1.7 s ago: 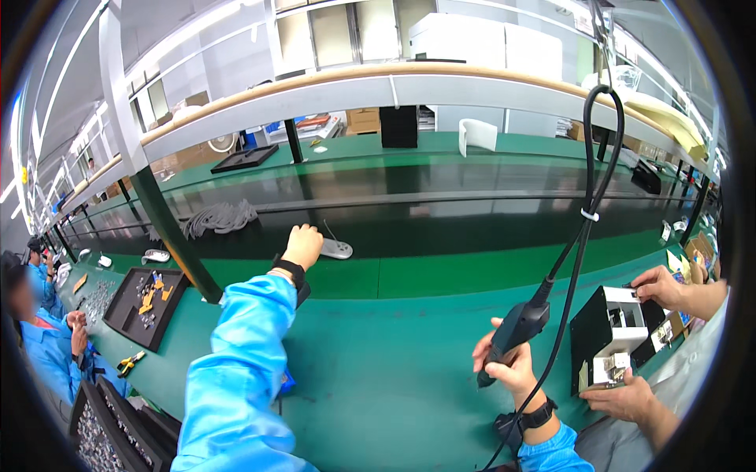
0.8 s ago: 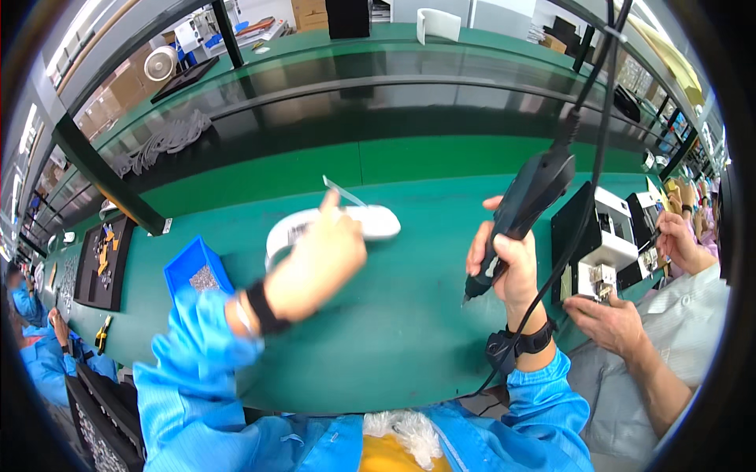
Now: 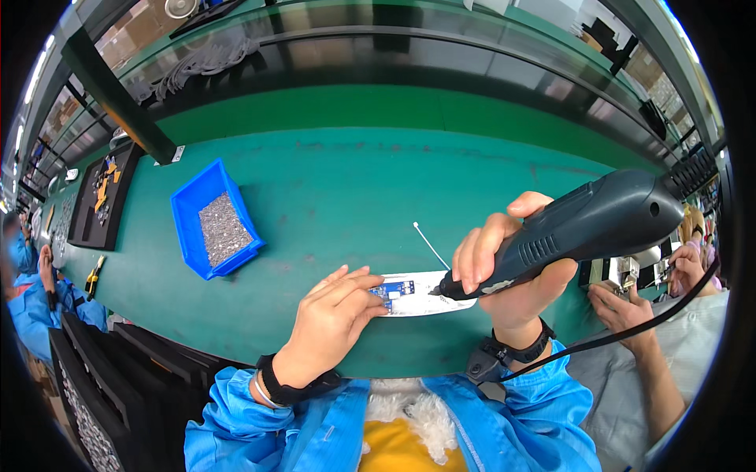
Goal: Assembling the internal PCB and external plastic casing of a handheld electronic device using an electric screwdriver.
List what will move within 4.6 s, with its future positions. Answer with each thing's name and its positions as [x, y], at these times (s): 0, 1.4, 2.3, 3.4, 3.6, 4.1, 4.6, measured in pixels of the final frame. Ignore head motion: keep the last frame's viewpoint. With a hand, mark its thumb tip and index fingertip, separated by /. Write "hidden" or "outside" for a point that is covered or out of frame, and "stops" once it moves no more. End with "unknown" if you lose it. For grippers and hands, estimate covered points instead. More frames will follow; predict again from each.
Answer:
dark electric screwdriver: [567, 232] [534, 247] [513, 296] [468, 247] [461, 248] [476, 296] [614, 249]
white plastic casing with PCB: [408, 294] [385, 293] [368, 296] [362, 299] [361, 297] [358, 302] [427, 263]
left hand: [378, 311]/[376, 303] [386, 314]/[383, 305] [383, 317]/[373, 310] [356, 288]/[345, 282] [357, 286]/[343, 282] [360, 288]/[342, 286] [408, 231]/[398, 233]
right hand: [586, 270]/[508, 197] [575, 301]/[479, 200] [550, 387]/[470, 250] [465, 307]/[398, 220] [448, 312]/[392, 223] [412, 366]/[377, 271] [635, 305]/[568, 201]

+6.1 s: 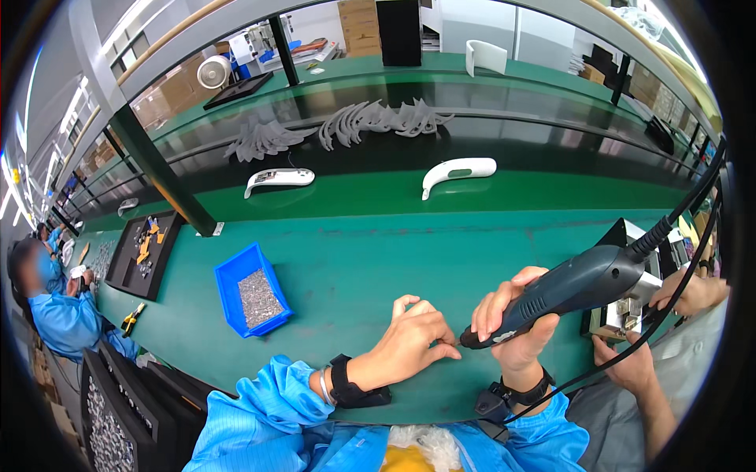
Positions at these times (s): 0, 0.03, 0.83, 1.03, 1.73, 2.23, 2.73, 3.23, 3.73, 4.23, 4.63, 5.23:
dark electric screwdriver: [561, 293] [560, 292] [524, 305] [528, 306] [449, 320] [437, 305] [445, 297] [442, 292] [434, 307] [405, 320] [377, 312] [380, 323]
white plastic casing with PCB: [280, 178] [280, 178] [296, 182] [317, 178] [361, 351] [361, 351] [361, 351] [361, 351] [371, 352] [361, 350] [351, 349] [352, 351]
left hand: [457, 355]/[447, 346] [455, 357]/[449, 344] [281, 199]/[284, 178] [297, 197]/[300, 178] [237, 281]/[235, 273] [234, 287]/[233, 286] [235, 283]/[232, 282] [246, 284]/[240, 282] [374, 355]/[373, 349] [369, 360]/[367, 345] [355, 371]/[361, 335] [359, 369]/[362, 344]
right hand: [563, 323]/[516, 278] [561, 324]/[515, 277] [513, 338]/[484, 290] [531, 338]/[491, 288] [440, 356]/[417, 287] [425, 342]/[410, 283] [434, 330]/[415, 276] [415, 330]/[407, 283] [457, 344]/[405, 278] [423, 361]/[375, 290] [371, 350]/[351, 293] [355, 360]/[354, 309]

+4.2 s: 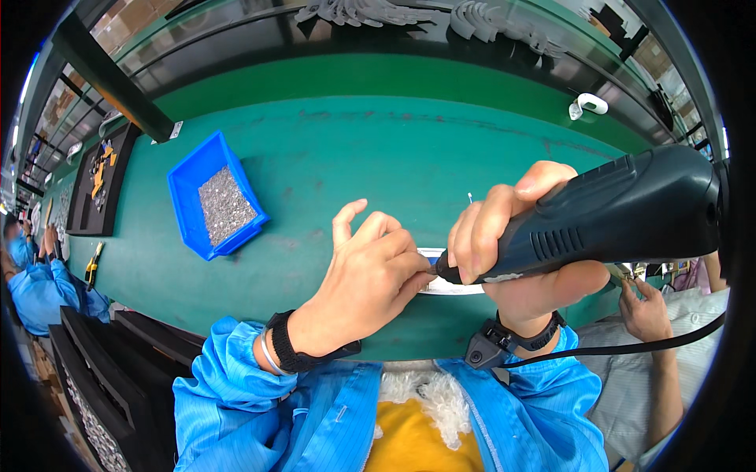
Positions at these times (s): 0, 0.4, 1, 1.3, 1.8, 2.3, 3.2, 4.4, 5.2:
dark electric screwdriver: [591, 222] [548, 208] [545, 227] [611, 234] [620, 203] [595, 185] [599, 232] [585, 230] [586, 217]
white plastic casing with PCB: [432, 271] [414, 270] [420, 273] [432, 234] [413, 44] [576, 89] stops
left hand: [422, 283]/[421, 261] [396, 298]/[404, 247] [405, 296]/[407, 260] [396, 244]/[398, 203] [387, 72]/[374, 26] [244, 215]/[236, 203] [442, 297]/[432, 285] [235, 200]/[236, 205] [259, 194]/[240, 191]
right hand: [620, 285]/[516, 173] [558, 277]/[455, 178] [519, 297]/[449, 206] [631, 299]/[561, 163] [614, 240]/[567, 170] [589, 223]/[538, 161] [622, 277]/[551, 199] [613, 238]/[567, 180] [627, 229]/[570, 165]

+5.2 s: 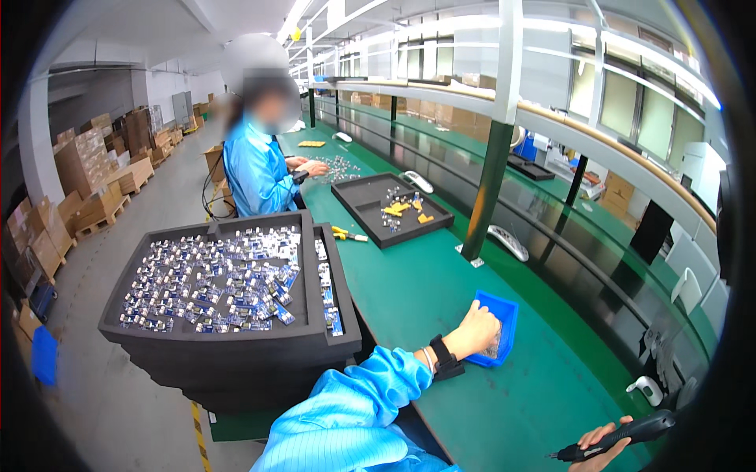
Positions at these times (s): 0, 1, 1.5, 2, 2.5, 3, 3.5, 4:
dark electric screwdriver: [617, 437] [623, 442] [623, 444] [630, 445] [622, 436] [614, 411] [611, 409] [609, 406]
white plastic casing with PCB: [508, 242] [508, 242] [540, 263] [589, 340] [536, 432] [530, 429] stops
left hand: [490, 344]/[485, 332] [520, 236]/[517, 233] [530, 265]/[528, 265] [558, 341]/[559, 338] [522, 429]/[526, 423] [516, 421]/[516, 414] stops
right hand: [630, 443]/[625, 415] [624, 452]/[619, 432] [623, 452]/[617, 436] [636, 456]/[628, 431] [634, 452]/[635, 410] [613, 423]/[606, 394] [610, 423]/[603, 392] [599, 415]/[592, 394]

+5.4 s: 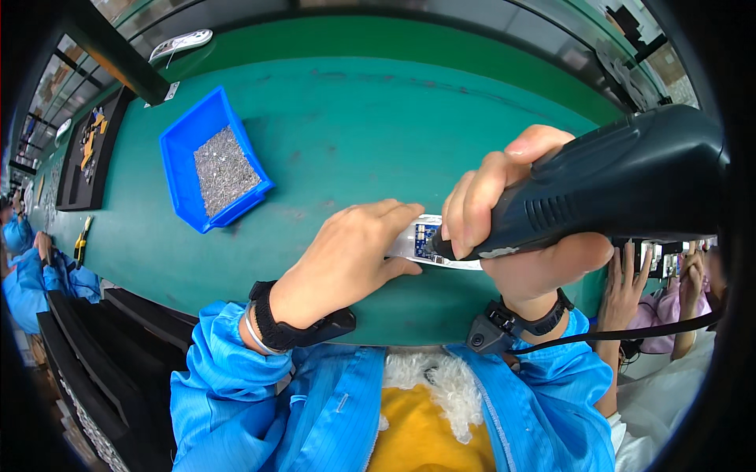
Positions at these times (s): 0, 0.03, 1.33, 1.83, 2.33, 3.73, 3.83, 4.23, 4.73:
dark electric screwdriver: [591, 189] [588, 188] [668, 221] [658, 212] [648, 205] [612, 202] [623, 207] [624, 196] [654, 214]
white plastic casing with PCB: [429, 242] [428, 242] [463, 19] [655, 120] stops
left hand: [409, 271]/[417, 220] [409, 269]/[417, 220] [425, 23]/[399, 34] [293, 12]/[288, 1] [237, 176]/[233, 173] [470, 277]/[468, 268] [471, 276]/[468, 267] [470, 273]/[460, 264] [418, 144]/[449, 51]
right hand: [619, 262]/[500, 127] [618, 261]/[500, 129] [686, 262]/[650, 172] [651, 246]/[614, 175] [643, 239]/[602, 170] [609, 262]/[571, 179] [619, 259]/[582, 181] [626, 251]/[591, 185] [646, 255]/[606, 182]

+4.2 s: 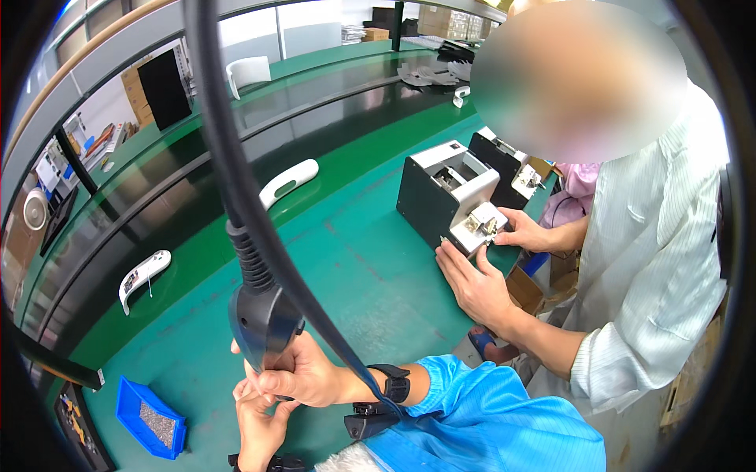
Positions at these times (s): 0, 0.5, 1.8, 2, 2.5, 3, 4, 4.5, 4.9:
dark electric screwdriver: [266, 324] [317, 293] [313, 309] [294, 314] [280, 319] [268, 317] [257, 363] [236, 378] [233, 374]
white plastic casing with PCB: [144, 274] [144, 274] [144, 274] [144, 274] [144, 274] [244, 408] [257, 406] [258, 410] [253, 415]
left hand: [299, 402]/[285, 402] [210, 356]/[174, 301] [225, 404]/[193, 377] [165, 421]/[160, 417] [154, 413]/[150, 413] [273, 413]/[267, 412] [295, 412]/[287, 409] [289, 412]/[267, 394] [284, 422]/[261, 396]
right hand: [256, 381]/[238, 345] [297, 355]/[262, 319] [355, 333]/[275, 295] [331, 339]/[259, 302] [294, 357]/[255, 311] [276, 356]/[248, 309] [321, 376]/[218, 339] [282, 413]/[210, 359] [255, 412]/[216, 360]

